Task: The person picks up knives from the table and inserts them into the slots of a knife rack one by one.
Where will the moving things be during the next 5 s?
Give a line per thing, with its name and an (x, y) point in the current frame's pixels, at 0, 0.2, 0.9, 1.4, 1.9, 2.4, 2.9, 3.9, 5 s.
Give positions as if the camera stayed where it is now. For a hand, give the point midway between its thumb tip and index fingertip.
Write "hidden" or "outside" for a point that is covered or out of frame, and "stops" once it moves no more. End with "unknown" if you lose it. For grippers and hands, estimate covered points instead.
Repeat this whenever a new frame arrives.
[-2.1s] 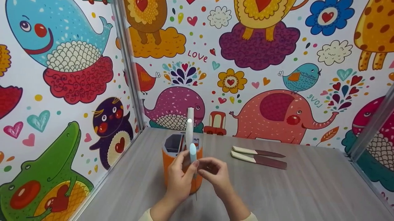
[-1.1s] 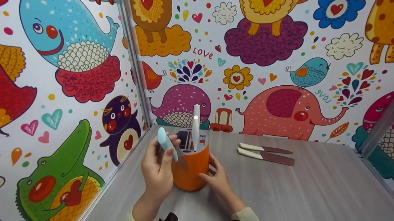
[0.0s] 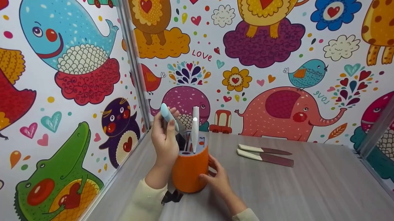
knife with light blue handle: (175, 125) (175, 125) (179, 121) (181, 121) (183, 120) (184, 119) (188, 127) stops
left hand: (172, 117) (173, 116) (181, 116) (182, 119) (185, 123) (185, 121) (171, 132) (181, 155) (181, 154)

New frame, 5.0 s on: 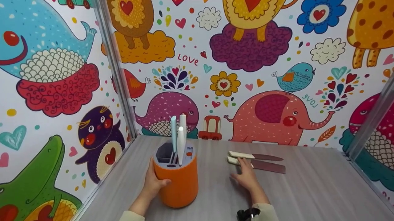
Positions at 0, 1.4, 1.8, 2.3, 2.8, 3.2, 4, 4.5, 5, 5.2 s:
cleaver with cream handle: (257, 165) (262, 184) (252, 173) (243, 168) (223, 171) (201, 180) (188, 187) (186, 190) (182, 191) (178, 194)
left hand: (167, 167) (167, 166) (166, 166) (167, 166) (154, 159) (169, 165) (189, 172) (189, 172) (184, 172) (181, 172)
right hand: (234, 168) (241, 179) (240, 165) (238, 158) (221, 159) (199, 170) (185, 179) (194, 174) (196, 170) (195, 171)

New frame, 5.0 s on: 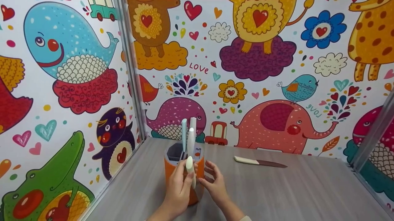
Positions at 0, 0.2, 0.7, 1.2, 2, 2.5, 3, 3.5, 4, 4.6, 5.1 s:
cleaver with cream handle: (193, 180) (191, 181) (179, 177) (176, 170) (167, 148) (172, 145) (172, 143) (177, 132) (180, 132) (180, 138) (179, 142)
left hand: (194, 168) (191, 167) (175, 162) (165, 156) (155, 139) (168, 132) (169, 129) (180, 120) (183, 128) (182, 137) (173, 137)

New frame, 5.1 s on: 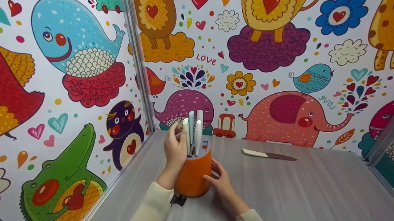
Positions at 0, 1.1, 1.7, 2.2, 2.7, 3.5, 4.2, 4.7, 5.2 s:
pointed knife with cream handle: (268, 155) (268, 155) (268, 155) (268, 155) (268, 155) (270, 159) (259, 182) (246, 175) (238, 169)
left hand: (180, 130) (182, 158) (182, 158) (183, 158) (183, 157) (183, 158) (182, 157) (182, 156) (171, 150)
right hand: (206, 167) (206, 167) (235, 162) (254, 157) (253, 158) (255, 164) (242, 182) (239, 173) (233, 163)

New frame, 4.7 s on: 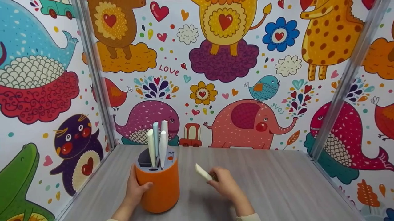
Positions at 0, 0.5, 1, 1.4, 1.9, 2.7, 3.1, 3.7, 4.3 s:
pointed knife with cream handle: (212, 181) (204, 175) (190, 181) (178, 188) (176, 188) (169, 188) (157, 182) (151, 163) (142, 148)
left hand: (146, 170) (134, 165) (144, 168) (171, 172) (176, 174) (167, 169) (154, 163) (146, 145) (133, 127)
right hand: (207, 181) (200, 171) (186, 176) (175, 184) (172, 185) (184, 177) (178, 185) (174, 184) (171, 181)

